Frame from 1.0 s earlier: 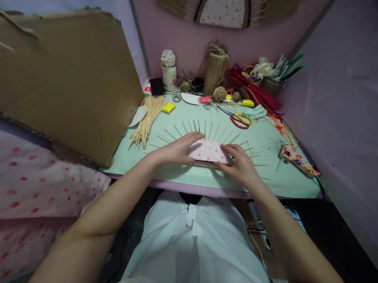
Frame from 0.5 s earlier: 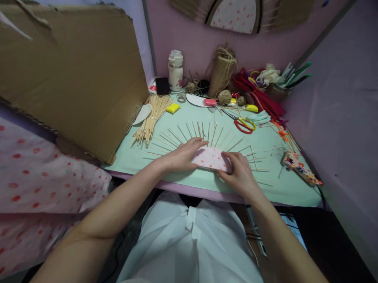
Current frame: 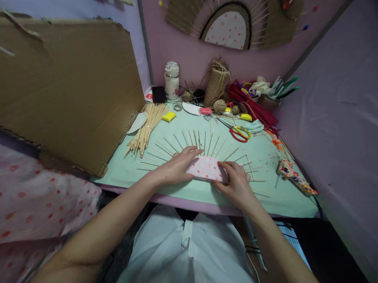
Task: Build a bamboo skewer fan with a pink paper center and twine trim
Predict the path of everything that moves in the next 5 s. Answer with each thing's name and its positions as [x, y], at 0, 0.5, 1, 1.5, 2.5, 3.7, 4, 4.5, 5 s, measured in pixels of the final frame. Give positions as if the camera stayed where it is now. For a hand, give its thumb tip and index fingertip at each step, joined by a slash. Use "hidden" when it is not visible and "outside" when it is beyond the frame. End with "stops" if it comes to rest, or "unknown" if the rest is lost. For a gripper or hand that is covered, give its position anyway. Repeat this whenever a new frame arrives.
bamboo skewer fan with pink dotted paper center: [207, 168] [206, 166] [198, 165] [196, 164] [196, 163] [212, 167] [212, 167] [211, 165] [206, 165]
left hand: [191, 174]/[204, 152] [189, 175]/[201, 151] [183, 183]/[190, 180] [182, 178]/[190, 170] [203, 177]/[207, 169] [203, 176]/[209, 166] [203, 182]/[208, 167] [217, 200]/[215, 161] [213, 196]/[213, 162]
right hand: [217, 179]/[217, 164] [217, 179]/[219, 162] [206, 176]/[202, 161] [204, 175]/[199, 165] [209, 175]/[204, 162] [221, 178]/[219, 172] [220, 179]/[218, 173] [217, 179]/[213, 166] [215, 178]/[209, 169]

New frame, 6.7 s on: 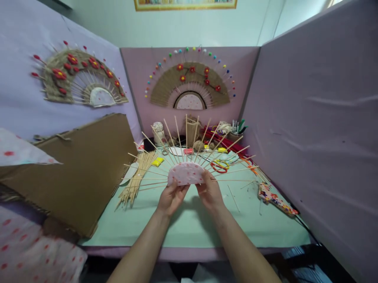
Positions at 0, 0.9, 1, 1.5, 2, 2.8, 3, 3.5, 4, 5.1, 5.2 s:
bamboo skewer fan with pink dotted paper center: [186, 174] [189, 178] [189, 178] [185, 174] [186, 175] [185, 179] [185, 179] [185, 180] [177, 179] [183, 166] [185, 167]
left hand: [177, 178]/[178, 169] [174, 178]/[178, 171] [174, 178]/[178, 171] [170, 176]/[172, 170] [172, 177]/[176, 170] [178, 180]/[175, 177] [179, 181]/[177, 178] [184, 182]/[181, 178] [181, 181]/[176, 175] [182, 168]/[180, 164] [184, 168]/[183, 164]
right hand: [203, 170]/[201, 169] [199, 172]/[199, 171] [198, 172]/[198, 170] [201, 171]/[199, 174] [198, 174]/[199, 175] [200, 175]/[198, 175] [200, 175]/[200, 176] [200, 173]/[196, 173] [187, 179]/[191, 169] [197, 170]/[195, 173] [198, 168]/[197, 171]

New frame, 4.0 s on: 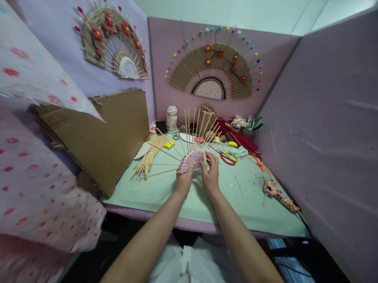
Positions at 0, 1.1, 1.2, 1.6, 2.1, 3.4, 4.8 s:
bamboo skewer fan with pink dotted paper center: [191, 160] [198, 150] [200, 151] [201, 154] [200, 156] [202, 154] [196, 185]
left hand: [195, 162]/[190, 157] [199, 151]/[197, 147] [199, 152]/[198, 148] [190, 151]/[192, 151] [190, 153]/[190, 152] [192, 153]/[191, 152] [195, 199]/[197, 191]
right hand: [201, 162]/[205, 154] [213, 155]/[208, 158] [213, 153]/[210, 156] [212, 156]/[212, 163] [203, 160]/[206, 162] [214, 157]/[214, 163] [195, 198]/[199, 174]

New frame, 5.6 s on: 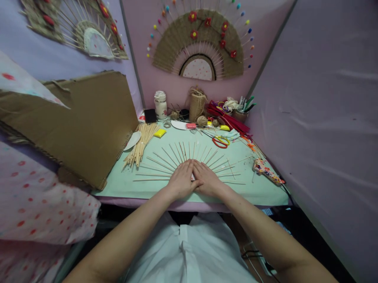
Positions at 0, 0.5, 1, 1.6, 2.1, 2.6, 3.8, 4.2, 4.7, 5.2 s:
bamboo skewer fan with pink dotted paper center: [193, 171] [193, 171] [188, 168] [188, 142] [191, 147] [183, 135] [193, 139] [189, 141] stops
left hand: [202, 181]/[198, 164] [201, 182]/[198, 162] [196, 191]/[191, 188] [176, 145]/[177, 138] [177, 146]/[181, 145] [174, 137]/[173, 135] [182, 142]/[181, 140] stops
right hand: [192, 185]/[189, 163] [191, 183]/[187, 163] [190, 180]/[189, 156] [202, 160]/[204, 159] [208, 147]/[203, 149] [201, 150]/[203, 147] [205, 137]/[206, 137] [200, 139]/[201, 139] stops

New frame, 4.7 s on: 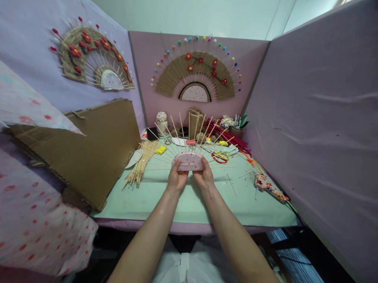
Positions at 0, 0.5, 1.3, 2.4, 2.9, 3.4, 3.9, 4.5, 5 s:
bamboo skewer fan with pink dotted paper center: [189, 161] [189, 160] [192, 160] [188, 156] [189, 157] [188, 155] [187, 156] [224, 147] [200, 179]
left hand: [181, 159]/[180, 157] [181, 159]/[180, 157] [185, 160]/[183, 159] [184, 161]/[181, 160] [188, 163]/[183, 159] [175, 158]/[178, 157] [174, 157]/[175, 155] [198, 171]/[196, 164] [198, 244]/[206, 232]
right hand: [201, 157]/[200, 157] [200, 156]/[199, 156] [203, 155]/[202, 156] [192, 162]/[195, 162] [190, 163]/[195, 164] [201, 157]/[201, 162] [202, 158]/[199, 159] [218, 150]/[218, 144] [183, 183]/[179, 179]

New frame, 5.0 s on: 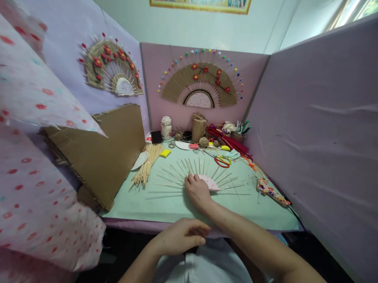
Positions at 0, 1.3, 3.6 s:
left hand: [205, 244]/[212, 232] [210, 194]/[206, 179] [217, 167]/[221, 169]
right hand: [189, 185]/[185, 181] [201, 199]/[199, 179] [218, 165]/[218, 170]

